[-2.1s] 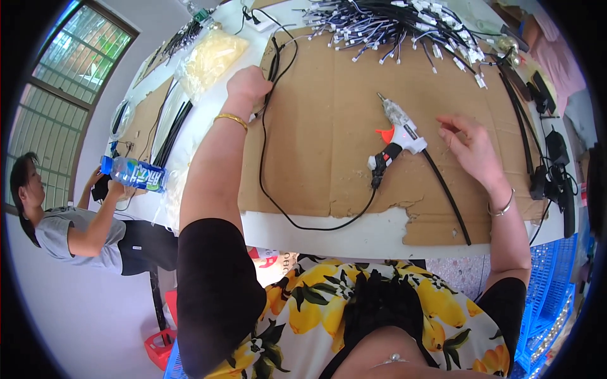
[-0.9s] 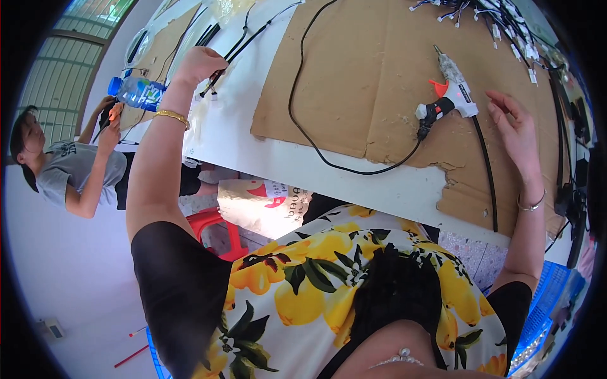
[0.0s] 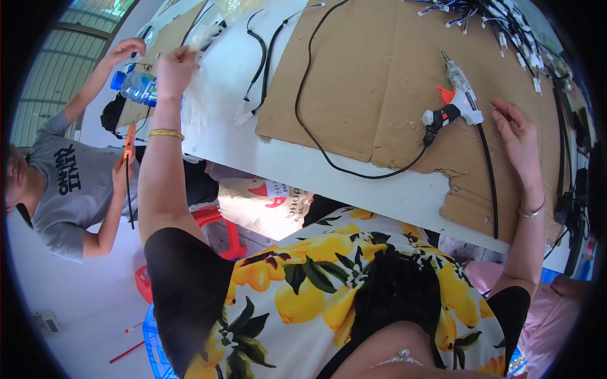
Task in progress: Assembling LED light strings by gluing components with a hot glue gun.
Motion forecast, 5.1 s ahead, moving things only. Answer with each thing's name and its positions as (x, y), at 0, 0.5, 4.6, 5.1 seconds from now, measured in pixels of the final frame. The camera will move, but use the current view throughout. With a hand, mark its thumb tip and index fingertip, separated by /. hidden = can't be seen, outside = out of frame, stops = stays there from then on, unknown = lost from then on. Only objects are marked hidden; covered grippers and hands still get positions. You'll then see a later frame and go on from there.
bunch of sheer cream ribbon bows: (196, 81) (187, 56) (485, 143) (484, 147)
single sheer cream ribbon bow: hidden hidden (243, 201) (260, 199)
left hand: (196, 53)/(195, 51) outside (241, 208)/(241, 207) (258, 205)/(255, 200)
right hand: (497, 115)/(494, 103) (508, 89)/(505, 62) (486, 28)/(464, 22) unknown

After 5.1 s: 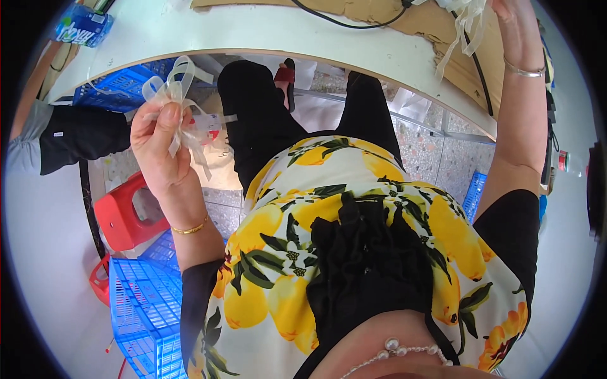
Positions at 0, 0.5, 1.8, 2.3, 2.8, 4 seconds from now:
bunch of sheer cream ribbon bows: (479, 38) (478, 42) (434, 39) (427, 37) (434, 35) (476, 14)
single sheer cream ribbon bow: (175, 99) (200, 104) (239, 8) (254, 3) outside outside
left hand: (171, 107)/(166, 103) (193, 115)/(187, 104) (230, 13)/(228, 7) (247, 4)/outside outside outside

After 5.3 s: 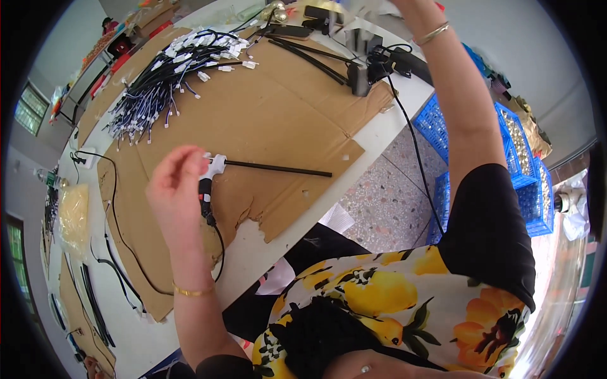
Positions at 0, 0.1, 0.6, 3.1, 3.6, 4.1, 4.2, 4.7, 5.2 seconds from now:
bunch of sheer cream ribbon bows: (356, 14) (387, 10) (357, 4) hidden hidden hidden hidden hidden hidden
left hand: (195, 153)/(194, 148) (234, 197)/(226, 183) (289, 256)/(294, 235) (199, 209)/(196, 203) (194, 201)/(189, 194) (195, 196)/(193, 190) (195, 196)/(194, 192) (213, 225)/(209, 223) (108, 294)/(102, 285)

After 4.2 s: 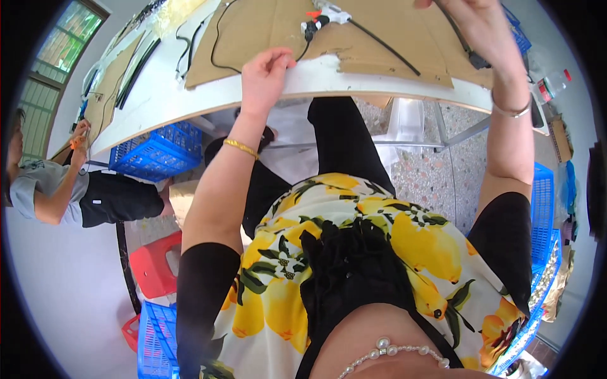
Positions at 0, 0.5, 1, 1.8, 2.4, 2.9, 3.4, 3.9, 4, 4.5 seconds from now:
left hand: (284, 59)/(286, 55) (280, 88)/(278, 83) (129, 84)/(131, 73) (159, 97)/(150, 69) (155, 88)/(153, 68) (155, 94)/(158, 68) (133, 111)/(133, 88) (123, 79)/(115, 64) (122, 59)/(119, 52) outside
right hand: outside (374, 11)/(367, 2) (374, 11)/(371, 3) (393, 14)/(388, 6) (399, 20)/(393, 10) (399, 25)/(392, 13) outside outside outside outside

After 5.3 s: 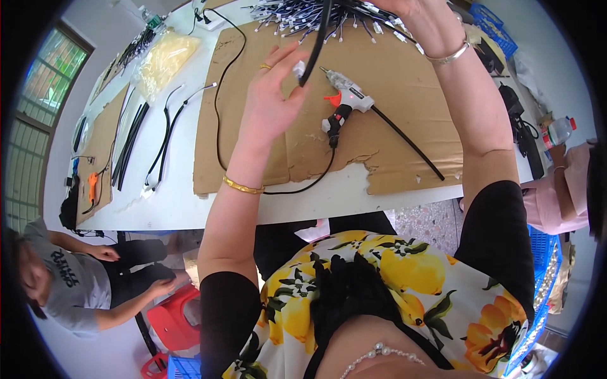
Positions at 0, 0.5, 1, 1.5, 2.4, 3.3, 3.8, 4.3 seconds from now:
white hot glue gun: (351, 95) (351, 95) (351, 95) (351, 97) (329, 85) (323, 95) (331, 90) (313, 90)
black cable with white connectors: (322, 33) (313, 41) (295, 45) (255, 51) (237, 43) (226, 60) (216, 52) (212, 45)
left hand: (302, 82)/(307, 54) (302, 98)/(301, 92) (290, 88)/(297, 81) (272, 82)/(273, 75) (265, 81)/(266, 69) (260, 80)/(259, 74) (262, 83)/(262, 77) (246, 82)/(245, 74)
right hand: outside outside (335, 0)/(331, 3) (368, 109)/(375, 94) (352, 85)/(344, 89) (375, 91)/(341, 97) (365, 104)/(336, 97) (347, 64)/(292, 98)

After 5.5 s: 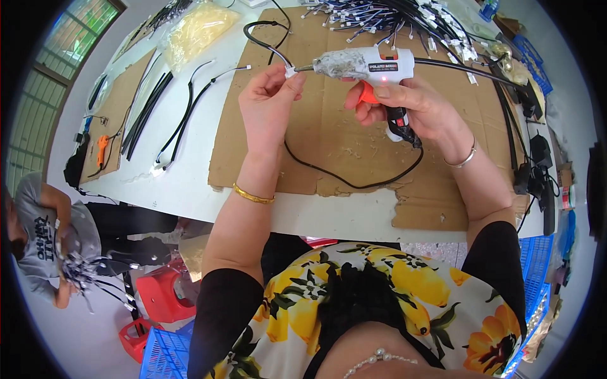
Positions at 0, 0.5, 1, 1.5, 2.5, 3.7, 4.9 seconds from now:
black cable with white connectors: (248, 29) (253, 27) (260, 24) stops
left hand: (300, 75)/(289, 67) (306, 80)/(295, 70) (311, 83)/(300, 73) (309, 83)/(299, 77) (309, 86)/(298, 79) (313, 87)/(298, 80) (313, 89)/(296, 84)
right hand: (378, 89)/(351, 83) (373, 98)/(358, 87) (370, 99)/(356, 90) (365, 101)/(359, 94) (361, 102)/(358, 101) stops

